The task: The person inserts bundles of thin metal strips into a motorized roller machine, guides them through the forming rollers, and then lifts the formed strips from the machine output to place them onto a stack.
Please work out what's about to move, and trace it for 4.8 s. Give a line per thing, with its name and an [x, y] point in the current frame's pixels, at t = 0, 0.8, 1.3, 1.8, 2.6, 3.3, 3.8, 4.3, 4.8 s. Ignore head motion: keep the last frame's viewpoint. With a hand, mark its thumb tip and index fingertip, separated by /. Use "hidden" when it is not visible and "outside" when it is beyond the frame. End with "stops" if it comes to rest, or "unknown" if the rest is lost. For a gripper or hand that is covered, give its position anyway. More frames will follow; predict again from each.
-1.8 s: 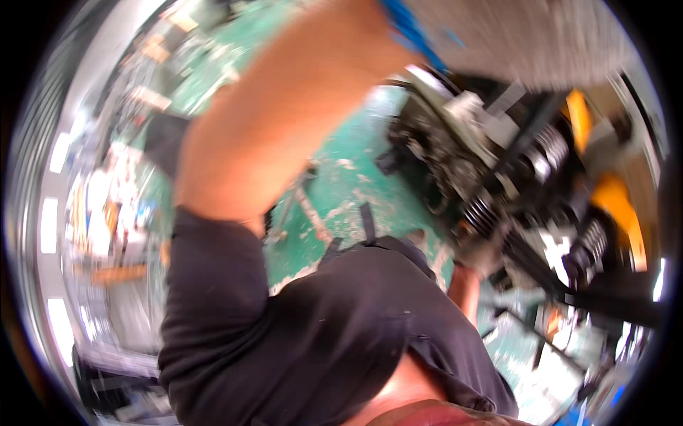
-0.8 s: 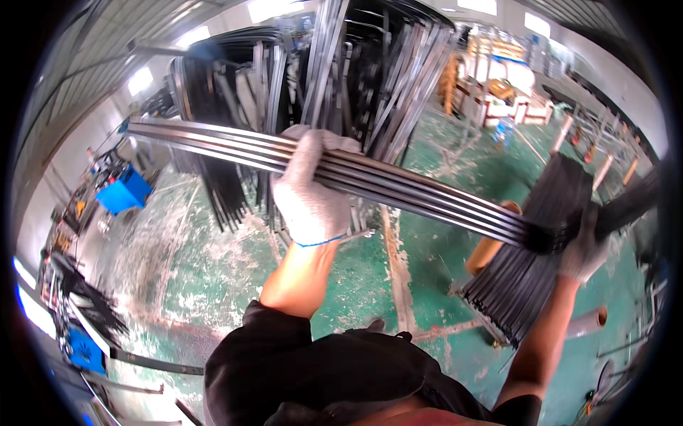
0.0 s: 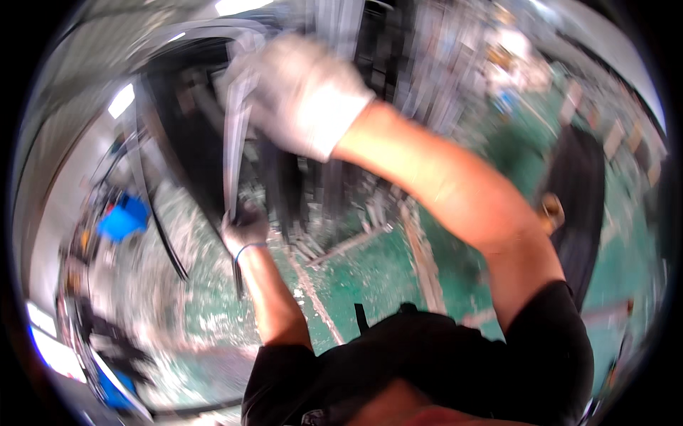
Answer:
bundle of long black metal strips: hidden hidden hidden [576, 264] [555, 280] [530, 422] outside outside hidden
left hand: [225, 212]/[227, 212] [543, 186]/[537, 186] [575, 224]/[575, 222] [559, 259]/[555, 260] [579, 290]/[578, 292] [598, 399]/[596, 404] unknown
right hand: [257, 109]/[256, 82] [547, 292]/[562, 301] [549, 298]/[551, 302] [562, 290]/[557, 303] [469, 407]/[467, 413] outside outside unknown

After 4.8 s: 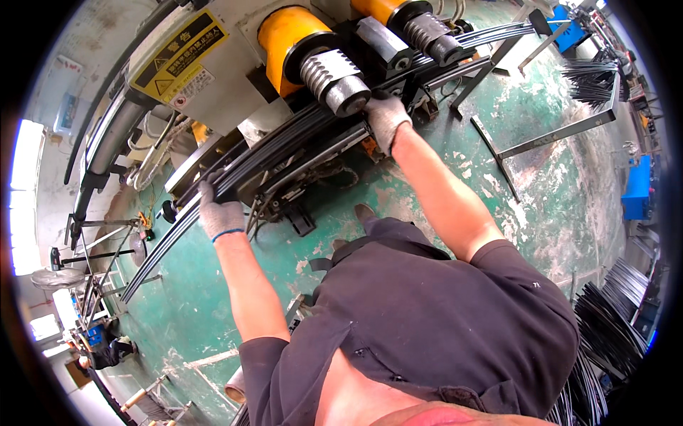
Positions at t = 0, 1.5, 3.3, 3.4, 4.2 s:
bundle of long black metal strips: [318, 120] [285, 141] [317, 114] stops
left hand: [200, 183]/[213, 172] [195, 197]/[202, 183] [212, 278]/[221, 272] [234, 271]/[241, 266] [360, 266]/[359, 266]
right hand: [360, 95]/[359, 94] [375, 145]/[373, 148] [437, 176]/[440, 178] [439, 171]/[442, 174] [455, 175]/[456, 176]

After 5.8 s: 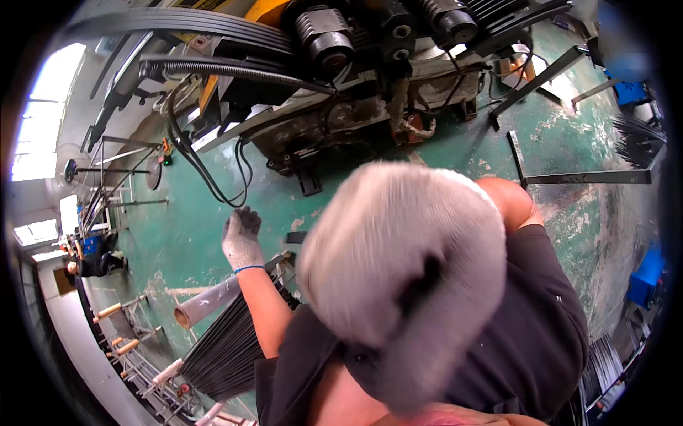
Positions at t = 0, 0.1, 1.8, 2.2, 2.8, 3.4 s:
bundle of long black metal strips: [280, 43] [280, 43] [372, 25] outside [391, 7] outside
left hand: [230, 215]/[236, 210] [215, 217]/[222, 210] unknown
right hand: [338, 298]/[345, 298] [334, 238]/[339, 245] [352, 27]/[343, 45] [341, 35]/[335, 43] [349, 47]/[344, 49] [350, 45]/[343, 50]

